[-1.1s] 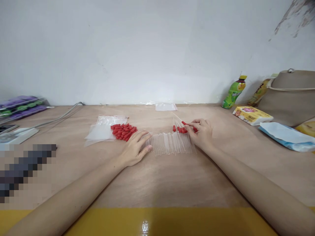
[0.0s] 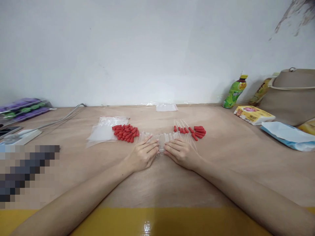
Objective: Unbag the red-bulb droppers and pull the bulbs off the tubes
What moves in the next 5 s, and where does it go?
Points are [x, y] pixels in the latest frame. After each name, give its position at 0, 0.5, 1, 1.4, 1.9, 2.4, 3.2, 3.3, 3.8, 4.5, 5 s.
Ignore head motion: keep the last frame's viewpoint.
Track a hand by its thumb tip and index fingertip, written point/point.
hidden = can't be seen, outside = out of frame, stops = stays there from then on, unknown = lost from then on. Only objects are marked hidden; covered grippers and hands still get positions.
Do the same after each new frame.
red rubber dropper bulb: [185, 136] [199, 128] [210, 122] [198, 128] hidden hidden [198, 128] stops
clear dropper tube: [160, 151] [155, 145] [150, 136] hidden hidden hidden hidden hidden hidden hidden hidden
red rubber dropper bulb: [191, 130] [191, 130] [191, 130] [191, 130] [191, 130] [192, 130] [166, 144] [166, 145] [166, 151] hidden hidden
clear dropper tube: [186, 124] [186, 124] [186, 124] [186, 124] [186, 124] [186, 124] [158, 145] [158, 146] [160, 151] [161, 153] [154, 138]
left hand: [157, 151]/[160, 151] [151, 148]/[154, 147] [146, 140]/[154, 134] [153, 147]/[157, 138] [157, 153]/[160, 139] [157, 153]/[159, 142] [154, 146]/[158, 139] [154, 147]/[159, 143] [157, 152]/[160, 150] [156, 155]/[160, 154] [146, 142]/[150, 138]
right hand: [166, 151]/[164, 148] [179, 144]/[175, 141] [203, 122]/[204, 122] [198, 130]/[200, 130] [195, 128]/[196, 130] [191, 128]/[194, 131] [173, 144]/[172, 143] [172, 145]/[171, 145] [165, 151]/[163, 148] [171, 155]/[165, 151] [193, 129]/[190, 125]

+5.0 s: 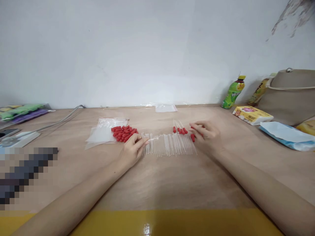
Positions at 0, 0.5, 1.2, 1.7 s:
red rubber dropper bulb: hidden [201, 123] [197, 129] hidden
left hand: [145, 143]/[149, 139] [150, 141]/[156, 140] [161, 160]/[164, 144] [158, 155]/[163, 143]
right hand: [193, 129]/[189, 126] [201, 125]/[201, 124] [196, 128]/[197, 129] [186, 129]/[189, 133]

